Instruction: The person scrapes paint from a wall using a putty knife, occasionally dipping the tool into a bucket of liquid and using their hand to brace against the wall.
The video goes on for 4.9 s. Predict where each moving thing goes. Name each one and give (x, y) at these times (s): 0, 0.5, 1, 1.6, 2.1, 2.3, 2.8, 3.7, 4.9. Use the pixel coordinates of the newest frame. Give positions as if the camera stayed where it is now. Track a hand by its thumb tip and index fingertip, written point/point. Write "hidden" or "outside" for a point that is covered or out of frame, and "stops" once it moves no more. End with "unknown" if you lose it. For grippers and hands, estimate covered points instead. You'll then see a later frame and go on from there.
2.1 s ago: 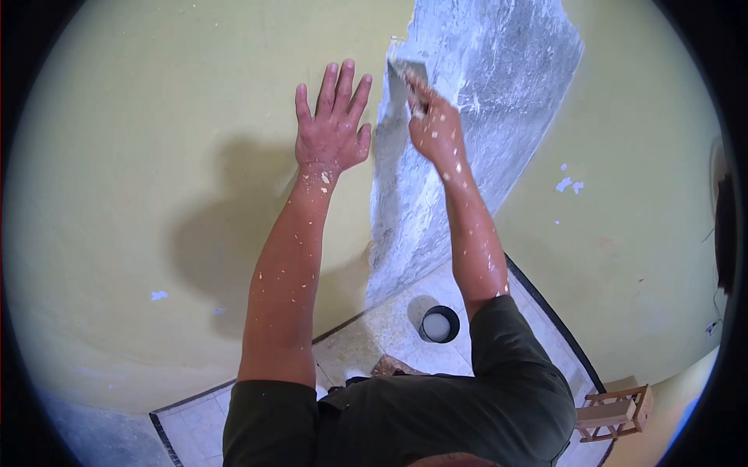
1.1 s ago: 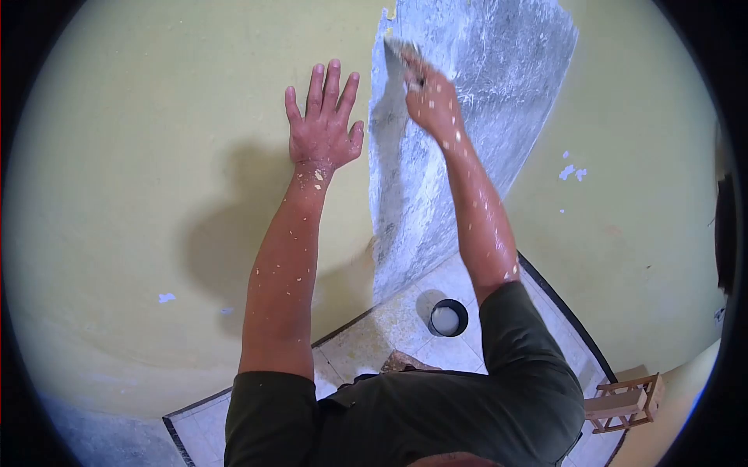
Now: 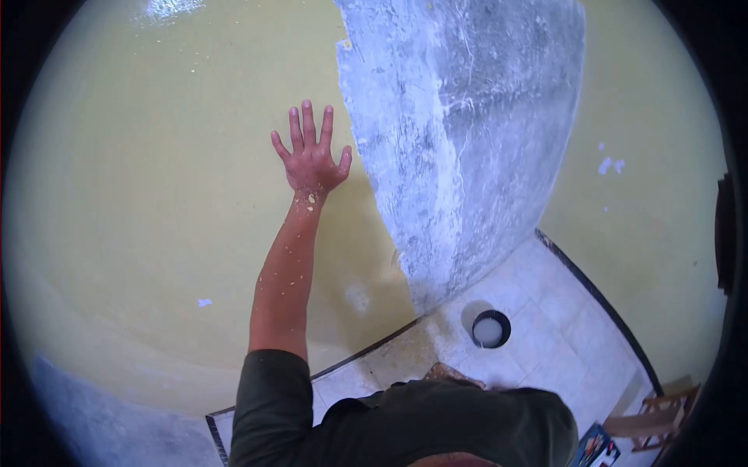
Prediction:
metal putty knife: hidden hidden hidden hidden (418, 107) (375, 59) (371, 54) (357, 38) (367, 35)
left hand: (344, 147)/(330, 108) (366, 106)/(335, 64) (392, 157)/(379, 111) (386, 37)/outside (361, 157)/(344, 114) (360, 166)/(343, 115) (364, 167)/(343, 118) (370, 166)/(344, 118) unknown
right hand: (455, 293)/(449, 278) (504, 356)/(501, 345) (494, 333)/(492, 325) (518, 378)/(514, 364) (429, 132)/(417, 108) (392, 88)/(377, 59) (390, 77)/(372, 51) (381, 68)/(362, 43) (374, 46)/(368, 31)

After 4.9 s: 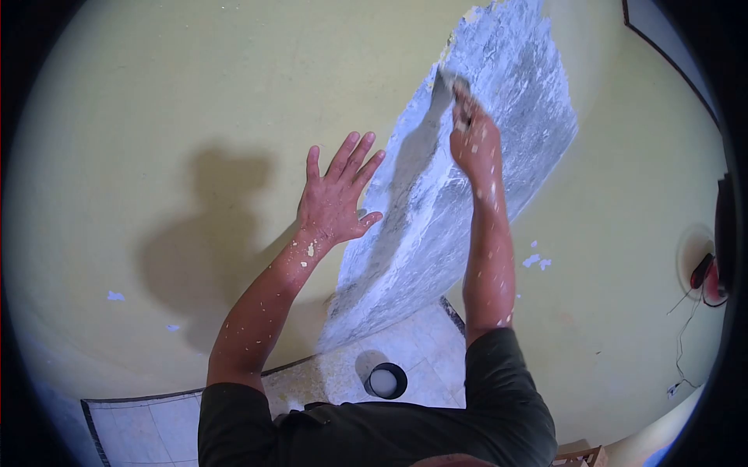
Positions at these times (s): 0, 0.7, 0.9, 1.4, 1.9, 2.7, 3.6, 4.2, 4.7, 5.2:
metal putty knife: (457, 90) (456, 91) (465, 61) (438, 121) (447, 88) (464, 48) (462, 49) (486, 24) (475, 24) (383, 321)
right hand: (459, 104)/(458, 86) (458, 105)/(458, 89) (465, 95)/(463, 76) (439, 142)/(440, 120) (443, 118)/(444, 85) (457, 88)/(460, 62) (471, 64)/(467, 48) (487, 41)/(484, 34) (489, 38)/(482, 25) (380, 335)/(378, 321)

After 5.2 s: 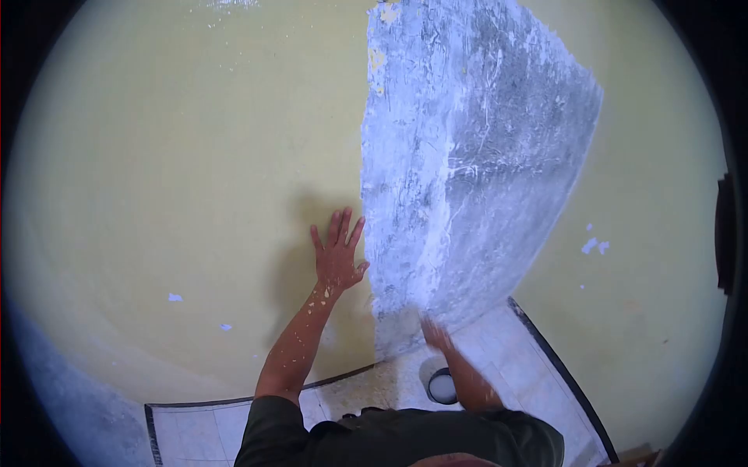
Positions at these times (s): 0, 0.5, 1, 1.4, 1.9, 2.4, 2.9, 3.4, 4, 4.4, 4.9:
metal putty knife: (425, 321) (436, 347) (444, 369) (455, 342) (469, 299) (413, 25) (409, 0) (416, 1) (421, 17) (409, 15) outside
left hand: (370, 259)/(360, 213) (407, 59)/(402, 5) (430, 174)/(429, 129) (371, 238)/(371, 201) (363, 257)/(363, 206) stops
right hand: (423, 336)/(420, 321) (452, 382)/(450, 374) (445, 381)/(441, 374) (472, 435)/(471, 431) (463, 320)/(464, 308) (426, 47)/(418, 33) (420, 15)/(415, 7) (425, 13)/(422, 5) (432, 28)/(425, 14) (419, 23)/(417, 13) (416, 7)/outside

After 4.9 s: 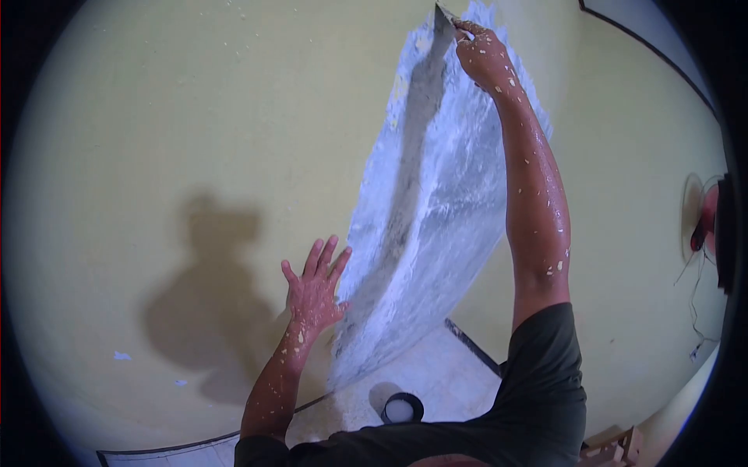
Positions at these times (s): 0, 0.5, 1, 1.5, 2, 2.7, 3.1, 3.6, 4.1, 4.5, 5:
metal putty knife: (451, 19) (445, 47) (442, 24) (438, 32) (435, 32) (436, 32) (450, 9) (442, 28) (450, 17) (451, 33) (457, 12)
right hand: (458, 45)/(454, 32) (455, 56)/(453, 47) (461, 44)/(450, 33) (448, 63)/(437, 41) (444, 52)/(439, 34) (449, 52)/(444, 36) (457, 32)/(450, 23) (456, 34)/(450, 26) (458, 32)/(453, 26) (461, 42)/(458, 27) (468, 27)/(462, 23)

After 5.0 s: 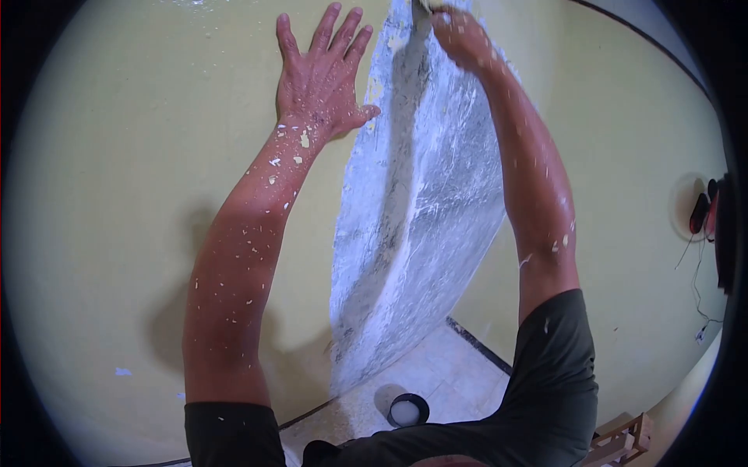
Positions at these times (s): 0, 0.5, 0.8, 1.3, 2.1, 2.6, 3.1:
metal putty knife: (428, 7) (432, 42) (435, 45) (420, 39) (416, 38) (412, 35) (404, 325)
right hand: (440, 22)/(434, 18) (442, 56)/(440, 47) (446, 58)/(443, 52) (433, 51)/(428, 43) (422, 60)/(414, 48) (424, 56)/(418, 46) (405, 340)/(400, 326)

